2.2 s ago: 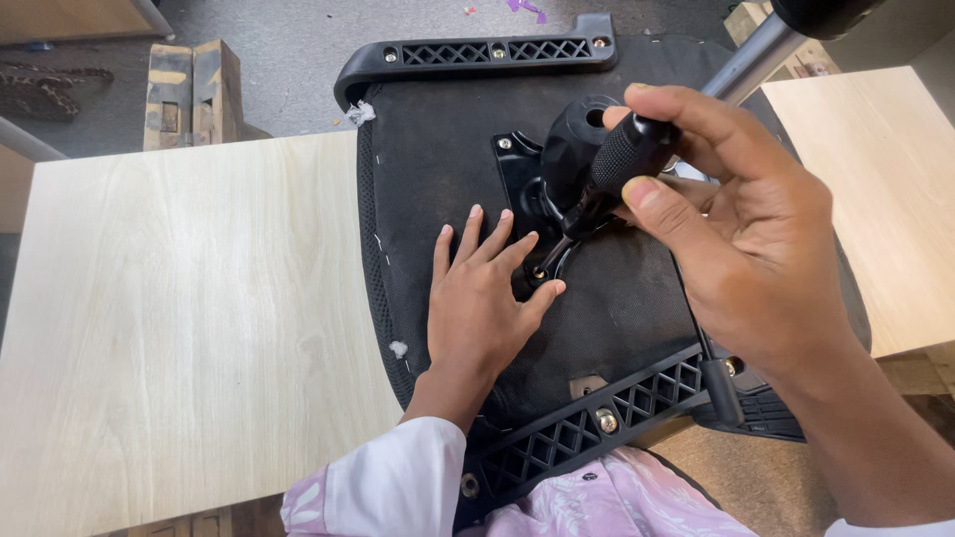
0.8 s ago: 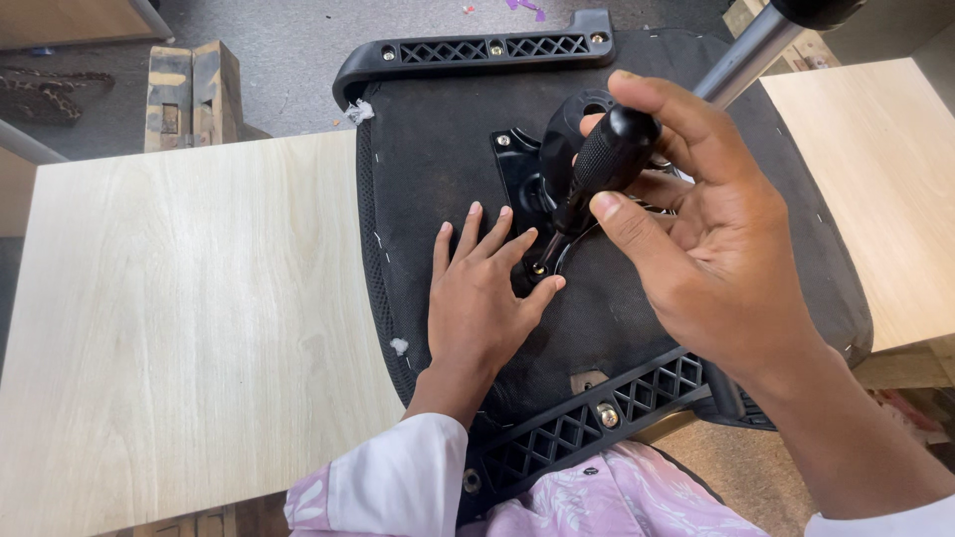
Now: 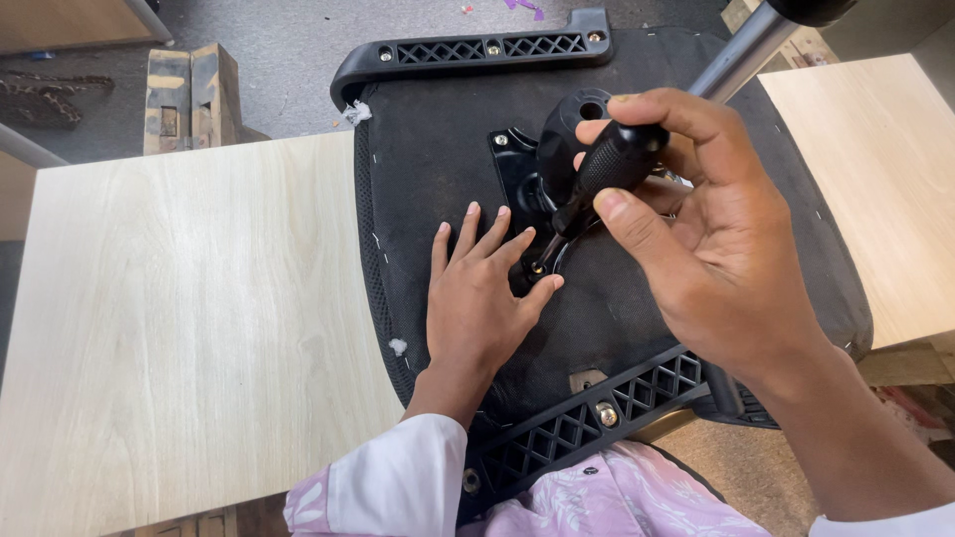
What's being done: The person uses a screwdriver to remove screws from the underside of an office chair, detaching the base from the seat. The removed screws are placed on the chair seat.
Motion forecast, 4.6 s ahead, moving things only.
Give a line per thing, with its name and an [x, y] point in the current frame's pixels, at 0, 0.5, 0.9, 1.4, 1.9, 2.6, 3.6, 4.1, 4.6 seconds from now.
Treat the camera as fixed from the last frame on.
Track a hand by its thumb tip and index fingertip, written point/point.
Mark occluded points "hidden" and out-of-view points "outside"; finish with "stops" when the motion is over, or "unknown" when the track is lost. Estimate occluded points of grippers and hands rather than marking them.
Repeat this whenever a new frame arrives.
right hand: [605, 204]/[619, 112] [616, 209]/[632, 124] [610, 205]/[647, 120] [620, 203]/[631, 114] [616, 195]/[641, 108] [612, 199]/[651, 109] [588, 210]/[626, 125] [606, 206]/[612, 130] [618, 201]/[659, 127]

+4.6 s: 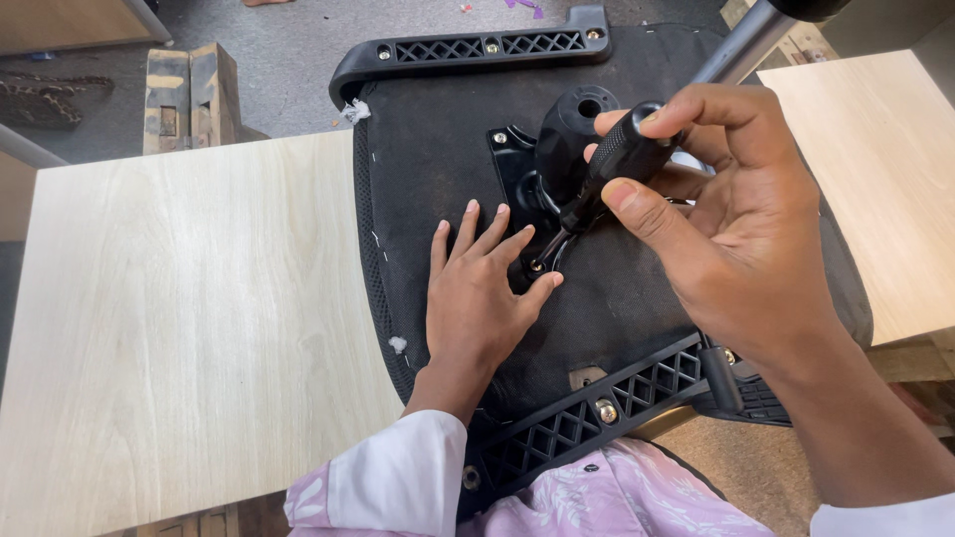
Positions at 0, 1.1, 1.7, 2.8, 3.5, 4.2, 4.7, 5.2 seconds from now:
black-handled screwdriver: [604, 172] [602, 177] [612, 168] [612, 181] [601, 180] [604, 176] [561, 179] [583, 180]
right hand: [616, 194]/[655, 119] [633, 197]/[639, 121] [636, 175]/[652, 96] [602, 197]/[640, 134] [598, 207]/[632, 129] [598, 196]/[635, 117] [579, 196]/[570, 113] [589, 210]/[609, 130]

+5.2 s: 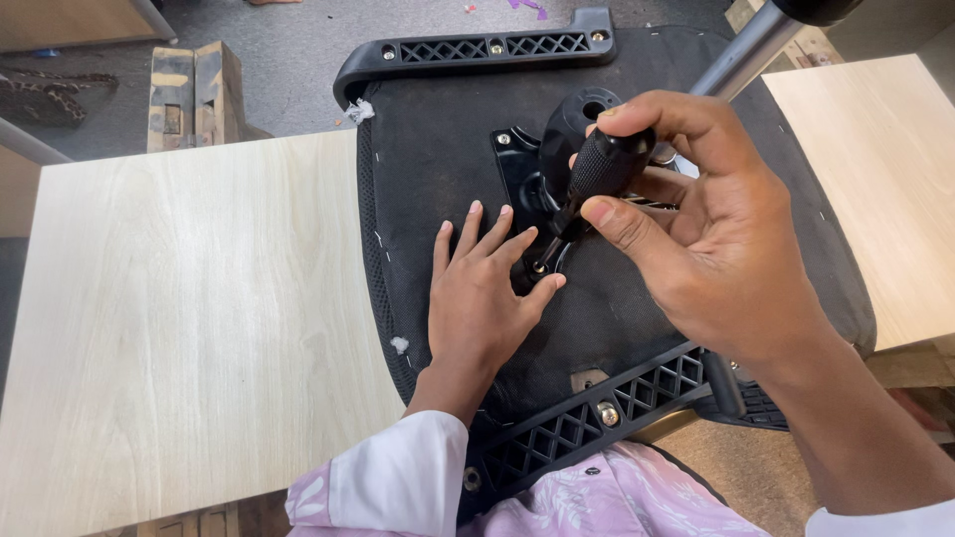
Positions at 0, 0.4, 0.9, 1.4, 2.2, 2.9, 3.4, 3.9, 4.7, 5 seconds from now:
black-handled screwdriver: [591, 183] [601, 190] [595, 190] [605, 190] [610, 190] [629, 187] [617, 191] [614, 189] [606, 176] [632, 181]
left hand: [563, 282]/[532, 230] [562, 281]/[532, 231] [563, 282]/[533, 231] [563, 283]/[532, 233] [562, 282]/[532, 233] [562, 282]/[532, 233] [562, 284]/[533, 233] [563, 282]/[533, 265] stops
right hand: [596, 214]/[618, 134] [592, 211]/[628, 136] [614, 213]/[618, 135] [622, 215]/[634, 148] [621, 212]/[632, 109] [630, 210]/[663, 135] [619, 223]/[641, 148] [635, 209]/[634, 139] [635, 185]/[630, 109] [637, 187]/[677, 127]

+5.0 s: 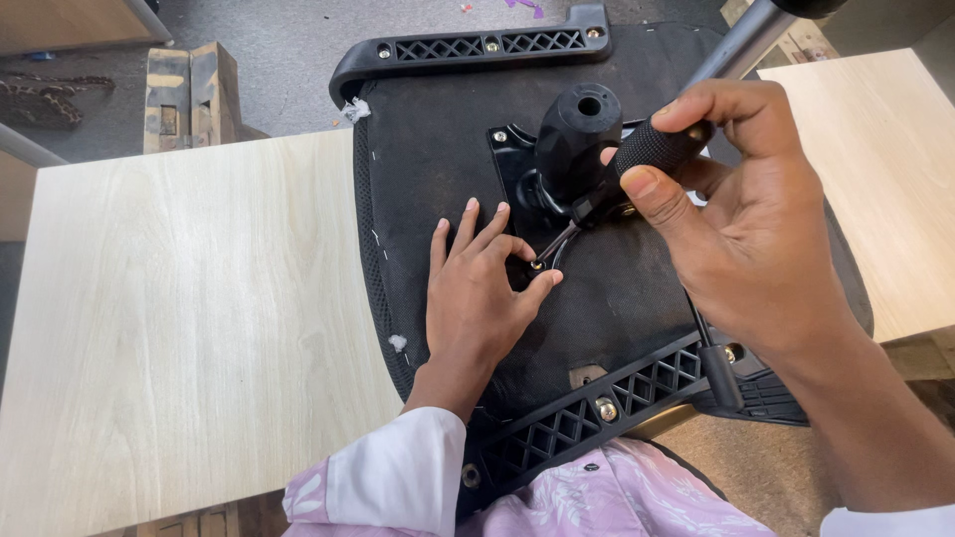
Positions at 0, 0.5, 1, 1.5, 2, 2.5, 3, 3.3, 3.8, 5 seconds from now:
black-handled screwdriver: [625, 173] [616, 170] [612, 175] [613, 184] [606, 175] [607, 178] [605, 182] [604, 170] [610, 188] [607, 186]
left hand: [559, 280]/[530, 264] [559, 279]/[529, 263] [560, 277]/[530, 261] [558, 278]/[529, 262] [560, 281]/[525, 227] [558, 279]/[526, 227] [559, 279]/[525, 226] [554, 277]/[526, 225] [554, 276]/[526, 226] [536, 265]/[522, 223]
right hand: [630, 179]/[668, 118] [649, 179]/[651, 103] [621, 201]/[651, 128] [606, 213]/[649, 135] [624, 199]/[633, 116] [623, 201]/[641, 117] [599, 203]/[636, 147] [622, 190]/[644, 120] [601, 205]/[643, 126] [609, 216]/[634, 152]

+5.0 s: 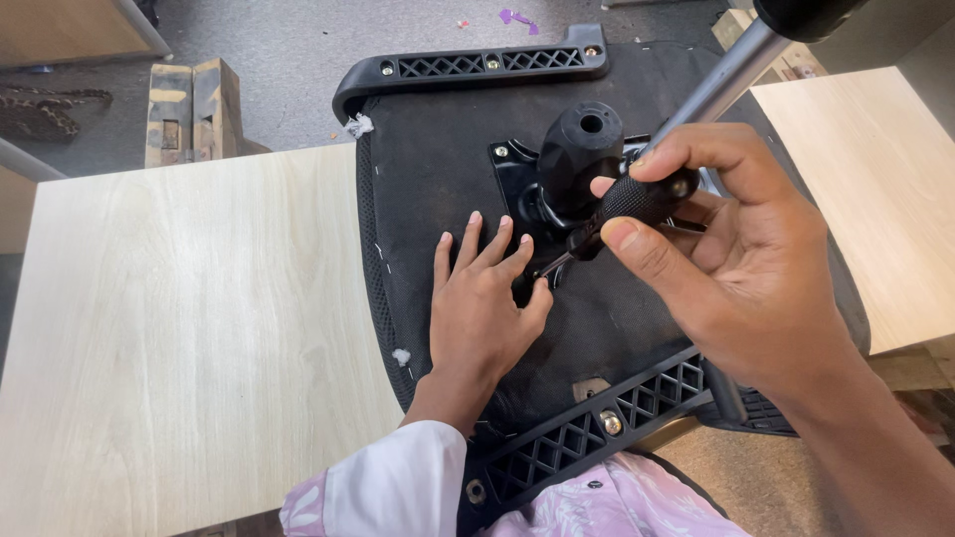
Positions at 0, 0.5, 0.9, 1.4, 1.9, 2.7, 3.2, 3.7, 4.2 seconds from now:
black-handled screwdriver: [618, 209] [607, 209] [602, 187] [594, 186] [582, 185] [590, 188] [594, 192] [600, 184] [603, 191]
small metal screw: [537, 276] [529, 276] stops
right hand: [620, 238]/[645, 176] [613, 241]/[632, 172] [627, 197]/[623, 123] [604, 201]/[624, 145] [615, 195]/[605, 122] [613, 200]/[619, 121] [615, 212]/[611, 137] [608, 200]/[620, 103] [597, 203]/[620, 125]

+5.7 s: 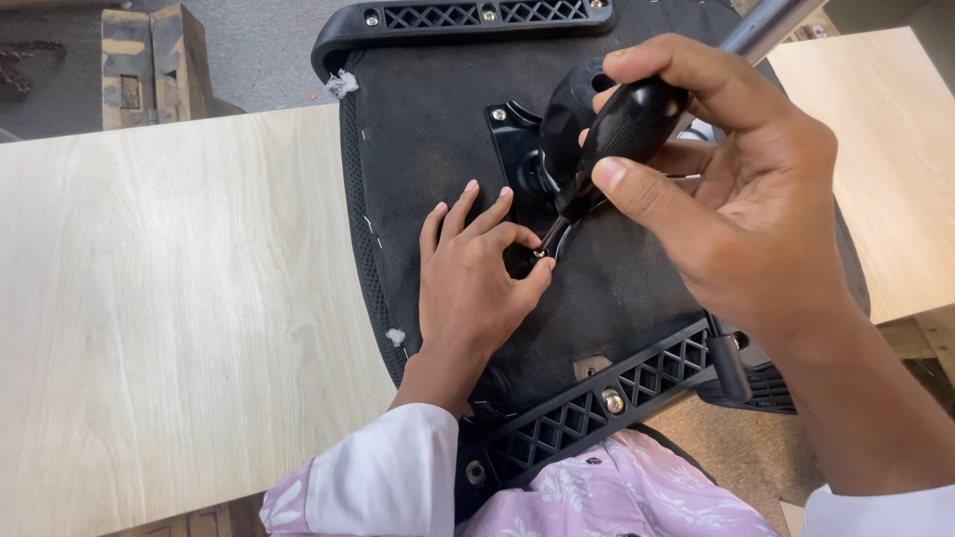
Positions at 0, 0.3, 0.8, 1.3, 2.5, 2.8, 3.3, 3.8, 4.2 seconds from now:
black-handled screwdriver: [606, 154] [617, 152] [632, 139] [635, 145] [633, 148] [640, 138] [644, 144] [626, 154] [626, 140]
right hand: [611, 175]/[627, 83] [604, 164]/[627, 86] [643, 149]/[672, 26] [623, 166]/[652, 71] [635, 147]/[645, 77] [665, 142]/[662, 48] [657, 153]/[682, 59] [617, 180]/[639, 76] [658, 166]/[687, 31]

